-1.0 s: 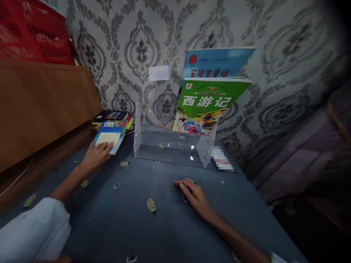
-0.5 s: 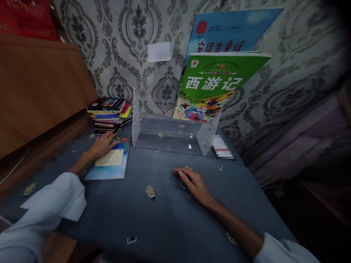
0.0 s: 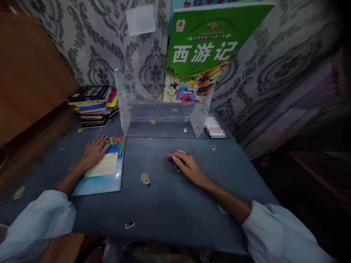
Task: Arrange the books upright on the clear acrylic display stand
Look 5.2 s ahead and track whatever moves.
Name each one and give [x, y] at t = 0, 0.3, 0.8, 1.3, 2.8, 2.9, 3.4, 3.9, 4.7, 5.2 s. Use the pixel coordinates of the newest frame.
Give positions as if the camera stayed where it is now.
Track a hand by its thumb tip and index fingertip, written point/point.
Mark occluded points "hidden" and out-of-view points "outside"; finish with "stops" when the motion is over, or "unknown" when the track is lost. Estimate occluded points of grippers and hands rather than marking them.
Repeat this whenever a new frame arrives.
blue picture book with cartoon carp cover: [104, 162] [115, 175] [160, 172] [167, 170] [166, 173] [166, 173] [168, 171] [168, 169] [165, 202] [160, 213]
left hand: [109, 144]/[108, 137] [120, 153]/[120, 144] [159, 151]/[157, 141] [152, 145]/[155, 140] [172, 159]/[174, 144] [173, 160]/[175, 143] [181, 201]/[191, 172] [185, 236]/[201, 197] [160, 205]/[174, 189] [157, 203]/[171, 185]
right hand: [172, 156]/[165, 159] [171, 158]/[165, 161] [176, 158]/[171, 155] [173, 158]/[168, 151] [178, 151]/[173, 143] [179, 151]/[173, 142] [181, 149]/[173, 143] [176, 155]/[172, 145] [191, 216]/[193, 186] [195, 245]/[195, 218]

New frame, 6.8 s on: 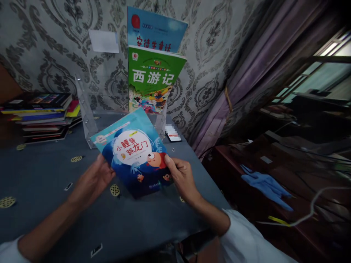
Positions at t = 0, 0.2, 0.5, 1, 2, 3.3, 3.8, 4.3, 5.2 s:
blue picture book with cartoon carp cover: [136, 155] [135, 166] [137, 170] [136, 170] [135, 171] [136, 168] [137, 169] [138, 167] [136, 169]
left hand: [103, 149]/[118, 146] [116, 150]/[119, 145] [121, 153]/[119, 148] [119, 159]/[121, 153] [120, 159]/[121, 152] [147, 164]/[151, 154] [151, 180]/[159, 172] [154, 201]/[165, 197] [123, 161]/[125, 151]
right hand: [164, 155]/[167, 175] [156, 161]/[154, 178] [152, 168]/[151, 173] [151, 167]/[147, 160] [145, 152]/[137, 146] [149, 145]/[142, 143] [149, 144]/[142, 144] [148, 148]/[142, 145] [142, 155]/[136, 152]

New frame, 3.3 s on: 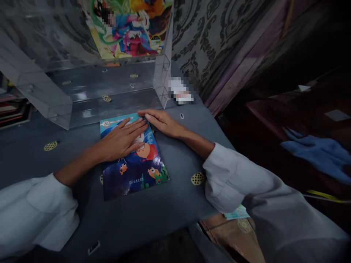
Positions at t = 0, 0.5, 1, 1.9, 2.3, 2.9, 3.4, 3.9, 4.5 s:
left hand: [145, 144]/[150, 127] [152, 166]/[163, 152] [157, 191]/[172, 183] [112, 143]/[113, 128] [105, 141]/[112, 129] stops
right hand: [144, 116]/[134, 114] [144, 115]/[135, 115] [144, 120]/[135, 116] [137, 131]/[130, 127] [103, 175]/[101, 155] [138, 174]/[135, 153] [138, 174]/[134, 154] [133, 146]/[129, 143] [140, 126]/[135, 119]

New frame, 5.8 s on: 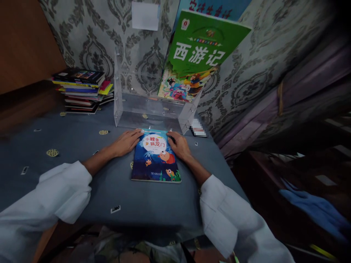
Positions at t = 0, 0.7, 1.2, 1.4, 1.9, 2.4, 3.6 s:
blue picture book with cartoon carp cover: [155, 153] [153, 153] [153, 153] [152, 156] [149, 159] [137, 164] [134, 167]
left hand: [139, 139]/[144, 134] [139, 139]/[144, 134] [139, 139]/[143, 133] [139, 139]/[143, 133] [140, 138]/[143, 133] [143, 138]/[145, 134] [156, 143]/[157, 137]
right hand: [168, 138]/[163, 134] [169, 138]/[164, 135] [169, 139]/[164, 136] [169, 140]/[164, 135] [167, 142]/[163, 137] [167, 145]/[163, 141] [169, 148]/[165, 144]

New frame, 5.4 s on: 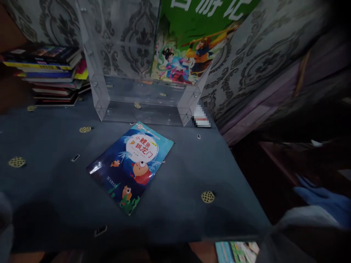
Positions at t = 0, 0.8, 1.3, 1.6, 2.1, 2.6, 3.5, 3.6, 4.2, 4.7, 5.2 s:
blue picture book with cartoon carp cover: [134, 162] [134, 162] [132, 163] [133, 163] [133, 161] [137, 160] [135, 166] [135, 165] [142, 156] [141, 154] [138, 150]

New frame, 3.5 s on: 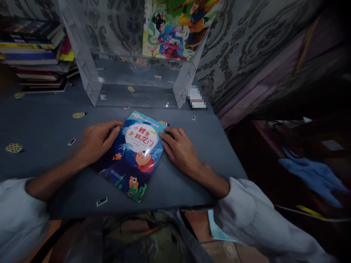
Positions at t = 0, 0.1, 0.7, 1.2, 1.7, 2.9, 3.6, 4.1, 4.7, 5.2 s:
blue picture book with cartoon carp cover: [134, 151] [134, 151] [140, 142] [139, 141] [136, 136] [119, 133] [121, 134] [133, 142] [136, 133] [135, 132]
left hand: [121, 128]/[125, 126] [121, 130]/[126, 128] [129, 130]/[133, 125] [130, 126]/[132, 117] [159, 151]/[163, 137] [153, 149]/[149, 132] [151, 146]/[149, 134] [122, 137]/[120, 129] [150, 168]/[152, 150] [149, 167]/[153, 151]
right hand: [162, 141]/[155, 135] [162, 141]/[155, 135] [154, 121]/[147, 116] [153, 122]/[148, 114] [156, 120]/[150, 112] [170, 128]/[162, 123] [170, 131]/[161, 128] [163, 127]/[157, 122] [157, 128]/[153, 119] [156, 151]/[151, 131]

